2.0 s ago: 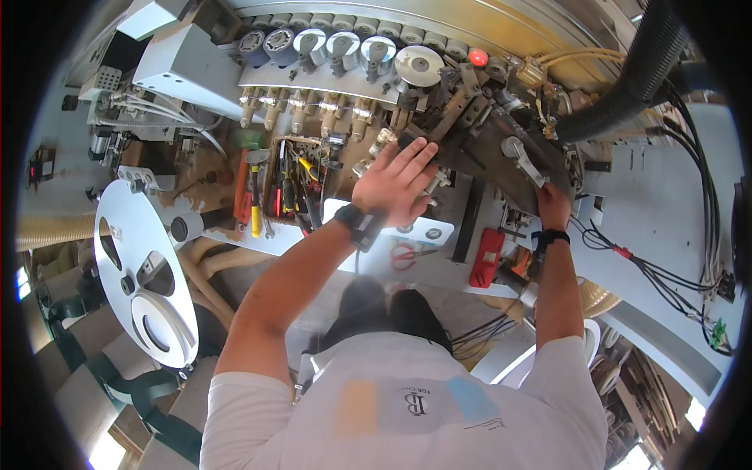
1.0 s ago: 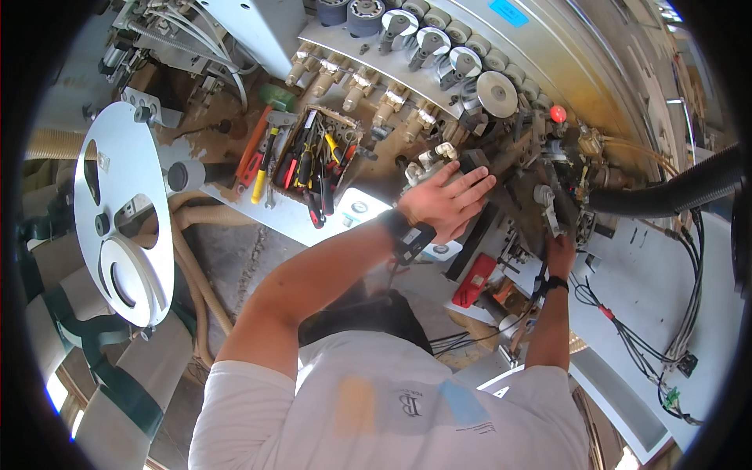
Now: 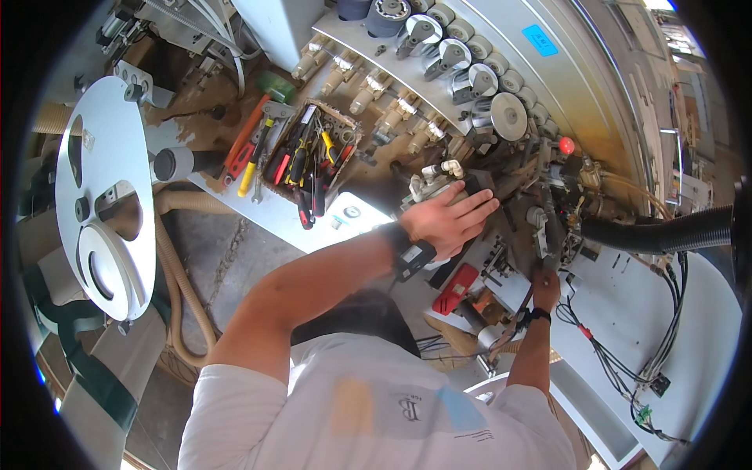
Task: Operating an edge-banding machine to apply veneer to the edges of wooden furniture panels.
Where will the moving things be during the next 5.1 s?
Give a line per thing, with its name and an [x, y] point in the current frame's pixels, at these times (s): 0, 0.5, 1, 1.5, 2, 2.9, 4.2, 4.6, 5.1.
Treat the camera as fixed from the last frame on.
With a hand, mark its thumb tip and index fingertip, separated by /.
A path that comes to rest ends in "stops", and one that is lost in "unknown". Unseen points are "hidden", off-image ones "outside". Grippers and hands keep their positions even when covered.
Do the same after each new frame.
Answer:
left hand: [462, 238]/[480, 218] [462, 235]/[479, 217] [462, 236]/[480, 218] [453, 229]/[471, 212] [413, 337]/[427, 341] [416, 469]/[416, 469] [507, 430]/[509, 426] [544, 415]/[544, 413] [565, 398]/[564, 396]
right hand: [537, 270]/[543, 270] [539, 269]/[543, 268] [539, 270]/[543, 269] [509, 303]/[518, 298] [373, 398]/[373, 394] [364, 440]/[358, 439] [470, 435]/[469, 434] [512, 413]/[510, 412] [533, 396]/[531, 395]

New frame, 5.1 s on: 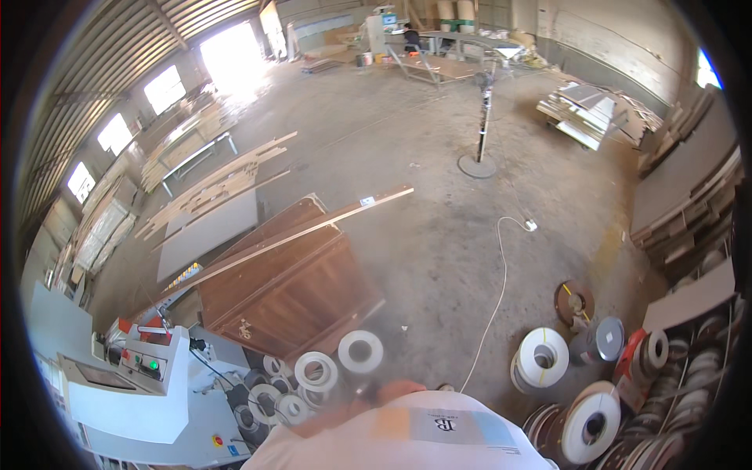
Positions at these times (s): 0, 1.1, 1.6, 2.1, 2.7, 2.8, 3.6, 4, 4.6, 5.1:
left hand: [418, 401]/[423, 398] [439, 153]/[438, 155] [387, 118]/[384, 118] [325, 166]/[323, 172] [290, 216]/[295, 218] [283, 215]/[287, 217] [242, 248]/[247, 250] [264, 200]/[270, 203] [251, 258]/[252, 264] [198, 267]/[195, 267]
right hand: [492, 416]/[489, 418] [462, 140]/[460, 136] [358, 115]/[358, 114] [321, 161]/[322, 163] [282, 198]/[285, 201] [276, 202]/[280, 204] [215, 236]/[218, 237] [188, 195]/[190, 192] [168, 290]/[169, 295] [191, 258]/[191, 262]

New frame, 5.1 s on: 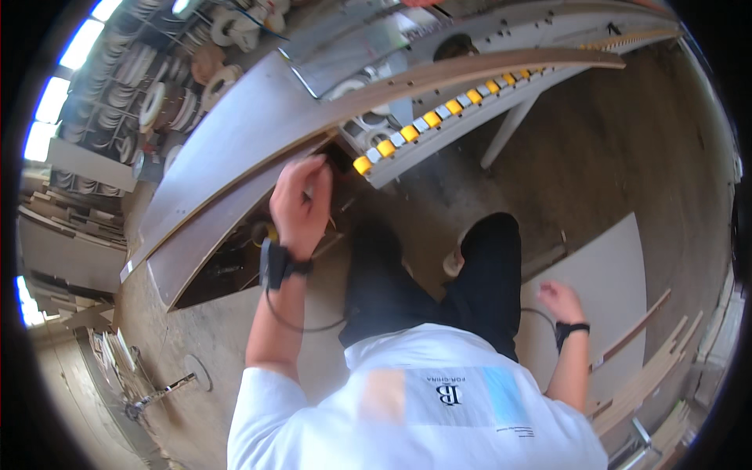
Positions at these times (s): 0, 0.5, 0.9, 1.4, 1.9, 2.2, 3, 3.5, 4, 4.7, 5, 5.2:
long brown wooden strip with label: [308, 121] [305, 111] [273, 128] [278, 125] [280, 124] [262, 135] [214, 158] [206, 158] [227, 141] [234, 134] [262, 102] [272, 92]
left hand: [322, 171]/[322, 161] [320, 118]/[325, 97] [260, 144]/[258, 127] [263, 146]/[259, 130] [260, 145]/[255, 126] [245, 155]/[242, 136] [202, 178]/[195, 166] [317, 82]/[320, 64] [331, 51]/[334, 44] [340, 43]/[340, 38] [377, 25]/[376, 22] [383, 24]/[383, 14]
right hand: [539, 291]/[544, 283] [530, 318]/[542, 309] [449, 276]/[448, 265] [336, 339]/[336, 338] [377, 280]/[372, 299] [451, 294]/[445, 286] [497, 357]/[500, 359] [531, 437]/[531, 431] [506, 313]/[507, 311] [495, 284]/[492, 283] [491, 278]/[489, 277] [492, 274]/[490, 273]

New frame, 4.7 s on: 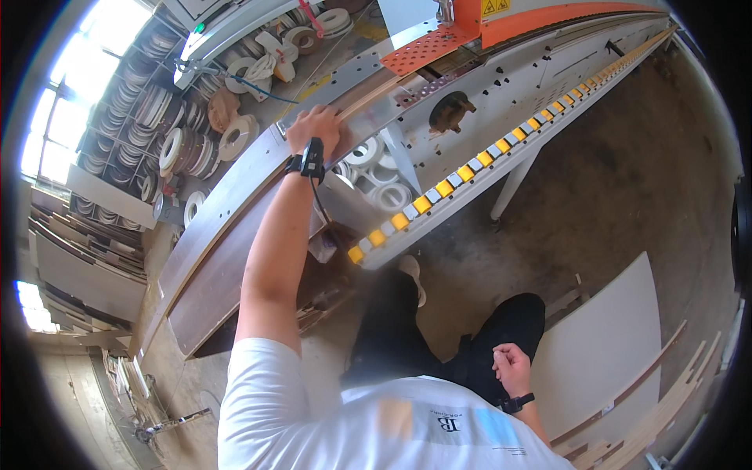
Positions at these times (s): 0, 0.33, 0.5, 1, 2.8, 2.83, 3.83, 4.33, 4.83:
long brown wooden strip with label: [241, 209] [266, 177] [275, 168] [264, 176] [305, 138] [310, 134] [344, 111] [379, 86] [397, 74]
left hand: [336, 115]/[336, 109] [372, 92]/[371, 88] [378, 91]/[378, 79] [259, 192]/[253, 178] [237, 209]/[233, 202] [239, 206]/[235, 201] [299, 154]/[297, 140] [225, 221]/[219, 214] [257, 184]/[255, 183]
right hand: [496, 350]/[494, 348] [492, 345]/[491, 344] [494, 341]/[492, 340] [488, 324]/[484, 322] [499, 337]/[494, 335] stops

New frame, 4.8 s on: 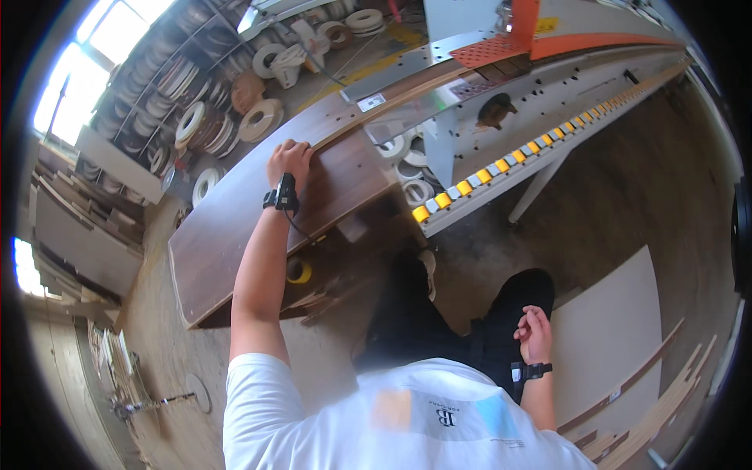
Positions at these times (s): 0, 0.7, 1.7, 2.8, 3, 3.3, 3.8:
long brown wooden strip with label: [458, 68] [442, 71] hidden hidden hidden hidden hidden
long brown wooden strip with label: [599, 407] [599, 407] [614, 422] [654, 358] [643, 368] [578, 385] [484, 337]
left hand: [310, 145]/[307, 145] [348, 112]/[350, 99] [348, 120]/[349, 114] [545, 280]/[576, 293] [563, 299]/[590, 318] [543, 369]/[582, 362] [456, 312]/[487, 305]
right hand: [531, 309]/[526, 307] [559, 398]/[563, 401] [560, 461]/[571, 466] outside outside [593, 467]/[613, 462] [557, 352]/[577, 339]

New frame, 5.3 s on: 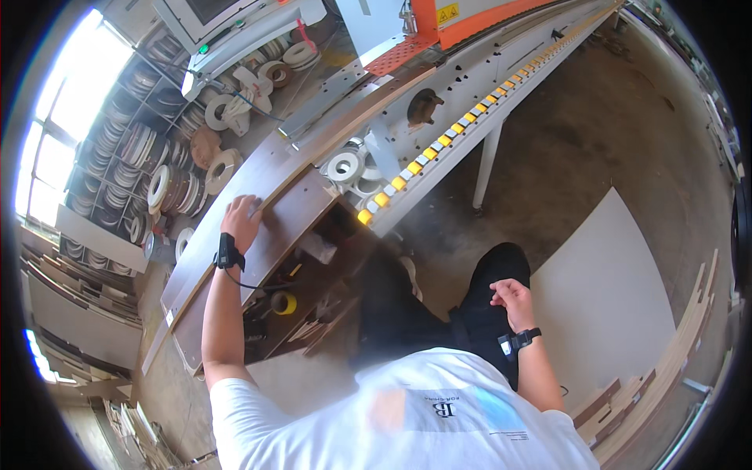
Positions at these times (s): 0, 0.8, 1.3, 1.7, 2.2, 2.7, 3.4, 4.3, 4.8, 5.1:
long brown wooden strip with label: [276, 192] [257, 192] [275, 165] [280, 155] [277, 163] [286, 155] [332, 114] [345, 102] [359, 90] [369, 81]
left hand: [262, 204]/[259, 190] [324, 124]/[321, 124] [356, 98]/[351, 96] [342, 114]/[337, 104] [248, 213]/[240, 202] [256, 192]/[254, 188] [309, 136]/[309, 134] [230, 226]/[225, 217] [258, 189]/[257, 183] [278, 166]/[278, 162]
right hand: [500, 282]/[496, 285] [502, 280]/[497, 285] [503, 283]/[498, 287] [499, 275]/[494, 278] [501, 266]/[495, 269] stops

